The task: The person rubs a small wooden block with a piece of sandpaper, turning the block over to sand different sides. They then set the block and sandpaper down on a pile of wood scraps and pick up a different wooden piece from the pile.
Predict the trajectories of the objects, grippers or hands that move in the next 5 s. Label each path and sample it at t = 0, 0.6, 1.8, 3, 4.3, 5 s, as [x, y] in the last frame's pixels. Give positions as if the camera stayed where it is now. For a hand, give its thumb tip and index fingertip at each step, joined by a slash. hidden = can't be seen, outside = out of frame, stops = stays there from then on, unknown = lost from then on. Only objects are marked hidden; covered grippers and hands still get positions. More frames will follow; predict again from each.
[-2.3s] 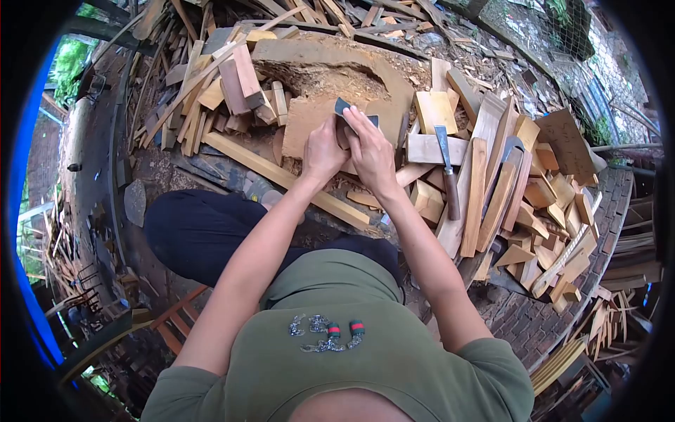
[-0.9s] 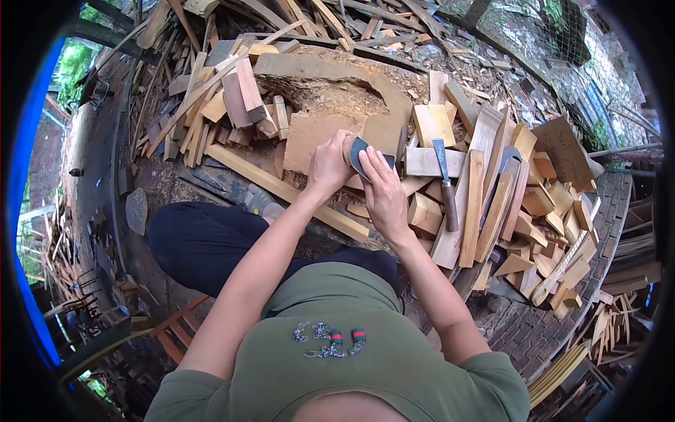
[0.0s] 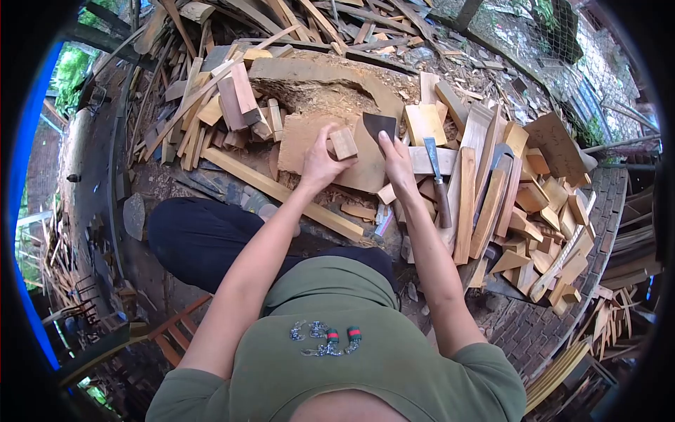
small wooden block: [343, 143] [333, 141] [326, 165] [327, 145] [319, 152] [326, 155]
dark sandpaper piece: [379, 127] [351, 146] [332, 143] [332, 120] [326, 121] [353, 151]
left hand: [355, 158]/[334, 127] [345, 155]/[331, 129] [337, 151]/[330, 137] [344, 151]/[332, 134] [332, 166]/[315, 139] [305, 148]/[309, 155]
right hand: [380, 134]/[371, 138] [348, 159]/[347, 135] [333, 163]/[326, 135] [327, 142]/[328, 119] [330, 133]/[330, 134] [353, 158]/[352, 155]

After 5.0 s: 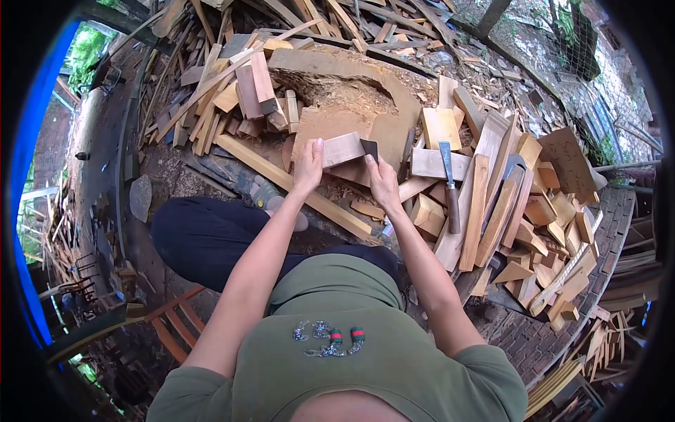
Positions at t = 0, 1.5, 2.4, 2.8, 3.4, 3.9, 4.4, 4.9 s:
small wooden block: [342, 150] [340, 145] [354, 136] [353, 135] [365, 141] [362, 138] stops
dark sandpaper piece: [369, 149] [354, 124] [391, 154] [376, 139] [388, 148] [375, 139] [375, 125] [377, 136]
left hand: [321, 142]/[324, 149] [343, 156]/[342, 128] [354, 156]/[346, 123] [355, 156]/[344, 122] [359, 155]/[367, 126] [351, 152]/[361, 121] stops
right hand: [369, 156]/[367, 153] [352, 146]/[355, 126] [388, 164]/[387, 154] [373, 148]/[371, 140] [387, 160]/[388, 142] [369, 156]/[374, 136] [372, 141]/[375, 125] [373, 151]/[378, 130]

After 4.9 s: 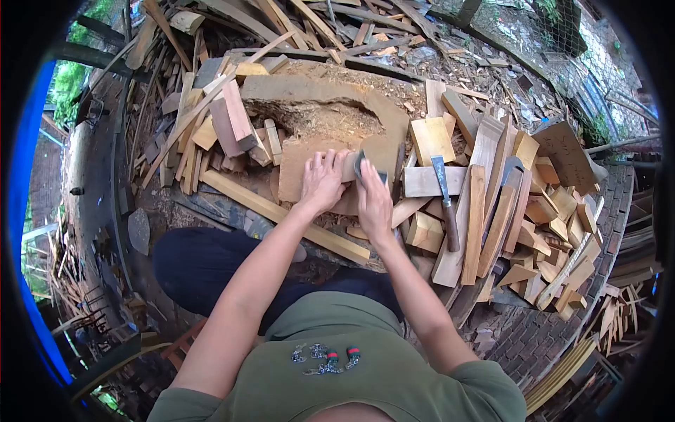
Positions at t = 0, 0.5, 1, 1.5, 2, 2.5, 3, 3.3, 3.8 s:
small wooden block: [348, 167] [349, 167] [346, 169] [351, 168] [347, 166] [348, 168] [351, 167] [353, 171] [337, 192]
dark sandpaper piece: [364, 167] [362, 173] [365, 176] [367, 179] [359, 153] [362, 171] [400, 159] [396, 179] [358, 172]
left hand: [338, 186]/[346, 151] [341, 186]/[348, 153] [339, 187]/[344, 154] [341, 185]/[349, 150] [341, 187]/[348, 152] [340, 186]/[348, 150] [351, 185]/[348, 147] [355, 193]/[345, 153] [337, 177]/[325, 173]

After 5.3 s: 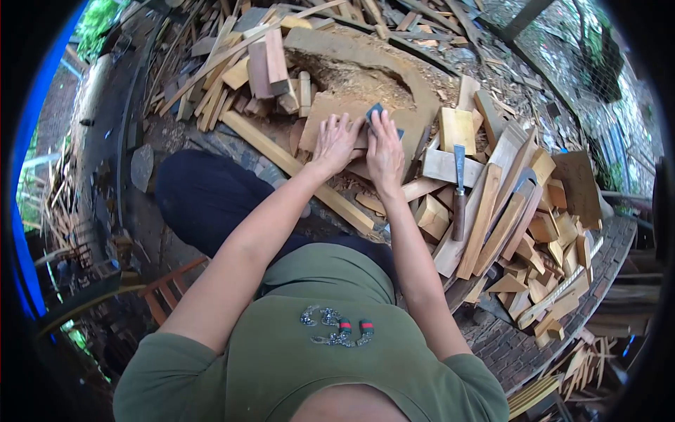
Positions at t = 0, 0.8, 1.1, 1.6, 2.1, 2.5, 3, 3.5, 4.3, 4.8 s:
dark sandpaper piece: [378, 116] [374, 112] [375, 119] [378, 140] [372, 129] [367, 121] [372, 126] [379, 121] [373, 127] [372, 118]
right hand: [370, 136]/[374, 115] [374, 131]/[378, 110] [373, 135]/[379, 114] [375, 158]/[380, 135] unknown

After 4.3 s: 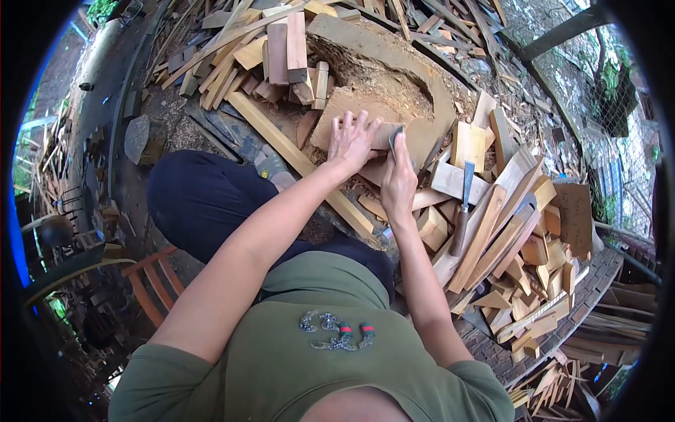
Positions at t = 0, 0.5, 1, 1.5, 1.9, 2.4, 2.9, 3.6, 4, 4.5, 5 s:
small wooden block: [384, 136] [380, 136] [379, 136] [381, 136] [383, 136] [384, 136] [386, 135] [376, 133] [385, 152] [397, 153] [366, 151]
dark sandpaper piece: [397, 137] [396, 126] [394, 119] [393, 132] [398, 126] [402, 130] [397, 143] [426, 109] [387, 98] stops
left hand: [373, 151]/[379, 118] [373, 150]/[379, 118] [372, 144]/[377, 118] [374, 150]/[378, 120] [375, 150]/[378, 118] [375, 151]/[378, 119] [374, 151]/[378, 121] [389, 153]/[358, 110] [398, 181]/[370, 121] [399, 159]/[383, 116] [345, 143]/[341, 124]
right hand: [391, 153]/[401, 132] [392, 144]/[402, 123] [386, 139]/[396, 120] [390, 147]/[396, 128] [395, 142]/[401, 124] [395, 138]/[400, 125] [392, 157]/[400, 140] [414, 136]/[426, 112] [442, 144]/[423, 122] [441, 155]/[418, 140] [380, 169]/[394, 154]

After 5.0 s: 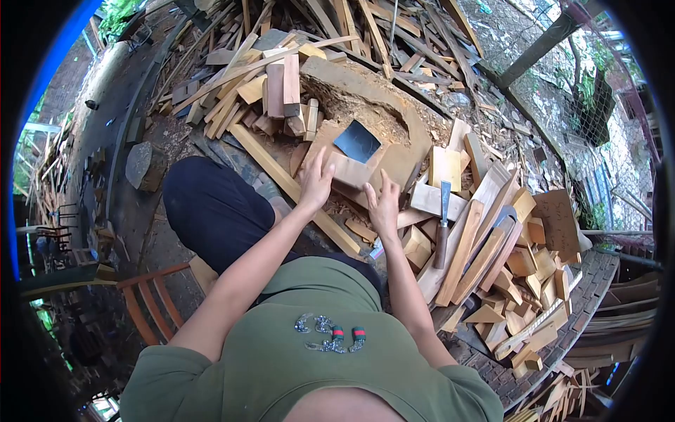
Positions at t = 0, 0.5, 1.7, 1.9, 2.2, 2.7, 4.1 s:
small wooden block: [349, 172] [344, 169] [366, 202] [372, 206] [390, 229] [442, 265] [498, 327]
left hand: [330, 165]/[327, 149] [324, 169]/[324, 155] [370, 178]/[367, 160] [378, 171]/[376, 170] [401, 198]/[401, 198] [399, 212]/[402, 205] [345, 207]/[342, 191]
right hand: [362, 187]/[374, 175] [349, 188]/[356, 155] [386, 200]/[360, 201] [384, 210]/[376, 196] [395, 229]/[396, 212] [448, 266]/[443, 259] [496, 332]/[511, 328]

